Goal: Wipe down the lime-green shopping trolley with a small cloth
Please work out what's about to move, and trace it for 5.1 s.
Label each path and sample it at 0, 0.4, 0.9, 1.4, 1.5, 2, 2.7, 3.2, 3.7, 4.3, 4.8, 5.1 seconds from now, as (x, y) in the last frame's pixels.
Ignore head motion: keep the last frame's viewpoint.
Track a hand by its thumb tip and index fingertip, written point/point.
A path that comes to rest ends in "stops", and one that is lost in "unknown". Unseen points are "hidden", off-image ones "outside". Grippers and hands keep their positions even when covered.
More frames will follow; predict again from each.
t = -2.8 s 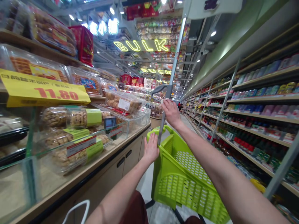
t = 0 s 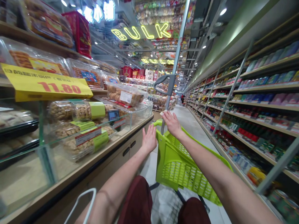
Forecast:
lime-green shopping trolley: (188, 158) (188, 158) (188, 158) (188, 158) (188, 158) (188, 158) (188, 158) (192, 156) (194, 157) (199, 158) stops
small white cloth: (164, 114) (158, 137) (160, 135) (160, 142) (161, 141) (169, 142) (178, 156) (188, 160) (199, 166) (217, 181) (231, 191) (234, 196)
left hand: (155, 140)/(155, 127) (151, 150)/(153, 139) (152, 156)/(154, 143) (154, 158)/(156, 145) unknown
right hand: (167, 123)/(161, 117) (161, 145)/(156, 140) (163, 145)/(158, 139) (164, 151)/(159, 144) (165, 150)/(160, 144) (172, 153)/(167, 145) (183, 166)/(177, 158) (191, 172)/(186, 162) (202, 179)/(197, 168) (218, 196)/(215, 182) (233, 207)/(229, 191) (234, 212)/(231, 194)

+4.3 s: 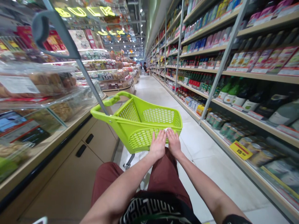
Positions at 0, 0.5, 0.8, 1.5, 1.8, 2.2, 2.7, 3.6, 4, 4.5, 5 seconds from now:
small white cloth: (168, 130) (177, 132) (179, 134) (169, 127) (166, 133) (162, 130) (154, 128) (141, 123) (137, 126) (131, 127) (128, 129)
left hand: (164, 146)/(167, 134) (169, 145)/(171, 135) (171, 145)/(173, 135) (165, 141)/(166, 131) (160, 142)/(162, 131) (154, 141)/(156, 131) (146, 139)/(147, 129) (134, 137)/(135, 126) (131, 137)/(132, 127) (126, 136)/(126, 126) (121, 137)/(121, 127)
right hand: (169, 140)/(166, 132) (179, 141)/(176, 132) (179, 144)/(176, 134) (172, 136)/(169, 129) (169, 141)/(165, 134) (163, 139)/(158, 132) (157, 138)/(151, 131) (146, 134)/(139, 126) (143, 135)/(135, 128) (136, 135)/(129, 128) (133, 135)/(125, 130)

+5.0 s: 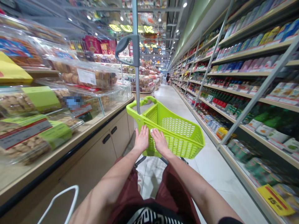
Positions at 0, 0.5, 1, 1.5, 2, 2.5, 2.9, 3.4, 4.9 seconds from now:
small white cloth: (153, 131) (148, 128) (144, 129) (140, 126) (136, 123) (142, 115) (151, 122) hidden (147, 118)
left hand: (146, 138)/(148, 128) (141, 137)/(142, 127) (137, 136)/(138, 126) (134, 134)/(134, 124) (131, 129)/(131, 119) (136, 121)/(136, 111) (132, 122)/(135, 113) (129, 120)/(130, 110) (133, 125)/(135, 114)
right hand: (156, 138)/(150, 132) (151, 135)/(145, 129) (147, 135)/(141, 131) (142, 133)/(137, 129) (137, 129)/(132, 126) (145, 121)/(141, 114) (155, 127)/(150, 120) unknown

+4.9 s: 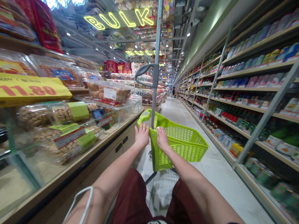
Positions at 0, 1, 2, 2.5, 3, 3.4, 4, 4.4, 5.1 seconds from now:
lime-green shopping trolley: (173, 141) (169, 144) (171, 141) (171, 142) (171, 142) (172, 142) (172, 142) (171, 142) (164, 139)
small white cloth: (158, 129) (148, 122) (160, 132) (164, 133) (164, 134) (155, 130) (162, 133) (162, 133) (161, 131)
right hand: (160, 135)/(157, 129) (151, 130)/(145, 127) (161, 136)/(158, 130) (164, 137)/(161, 131) (165, 140)/(162, 132) (157, 138)/(152, 131) (163, 141)/(159, 133) (164, 138)/(161, 132) (160, 137)/(157, 130)

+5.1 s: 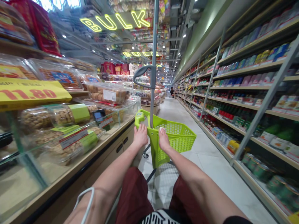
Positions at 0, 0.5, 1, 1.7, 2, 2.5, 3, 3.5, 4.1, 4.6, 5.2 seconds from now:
lime-green shopping trolley: (164, 137) (163, 136) (163, 134) (162, 137) (159, 136) (156, 137) (156, 138) (158, 138) (158, 139) stops
small white cloth: (161, 129) (151, 133) (153, 124) (160, 126) (163, 126) (169, 127) (175, 127) (181, 126) (177, 128) (188, 127) (173, 127)
left hand: (146, 137)/(147, 126) (148, 136)/(148, 127) (150, 135)/(147, 124) (157, 135)/(155, 121) (159, 139)/(158, 126) (162, 140)/(162, 126) (158, 138)/(158, 124) (160, 139)/(161, 125) (162, 140)/(162, 126) (165, 141)/(166, 128) (166, 141)/(166, 128)
right hand: (160, 135)/(157, 129) (152, 140)/(148, 133) (157, 131)/(152, 122) (163, 127)/(159, 122) (166, 127)/(162, 123) (171, 129)/(166, 125) (177, 129)/(173, 124) (182, 129)/(178, 123) (178, 132)/(177, 125) (188, 132)/(186, 124) (176, 136)/(172, 126)

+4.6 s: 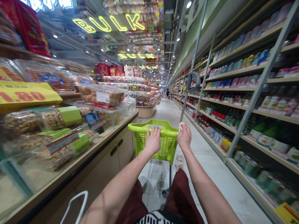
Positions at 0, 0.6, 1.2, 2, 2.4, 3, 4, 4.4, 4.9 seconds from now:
small white cloth: (180, 128) (166, 128) (165, 128) (176, 126) (166, 128) (158, 127) (150, 127) (146, 127) (156, 129)
left hand: (159, 143)/(160, 129) (159, 142)/(160, 130) (159, 142)/(160, 130) (160, 143)/(161, 130) (164, 135)/(165, 125) (155, 132)/(158, 125) (147, 132)/(152, 125) (142, 131)/(148, 125) (151, 134)/(157, 127)
right hand: (181, 132)/(179, 125) (169, 137)/(165, 128) (169, 136)/(164, 128) (176, 133)/(174, 124) (166, 129)/(167, 122) (169, 132)/(171, 125) (167, 134)/(168, 127) (166, 134)/(167, 129) (166, 135)/(166, 131)

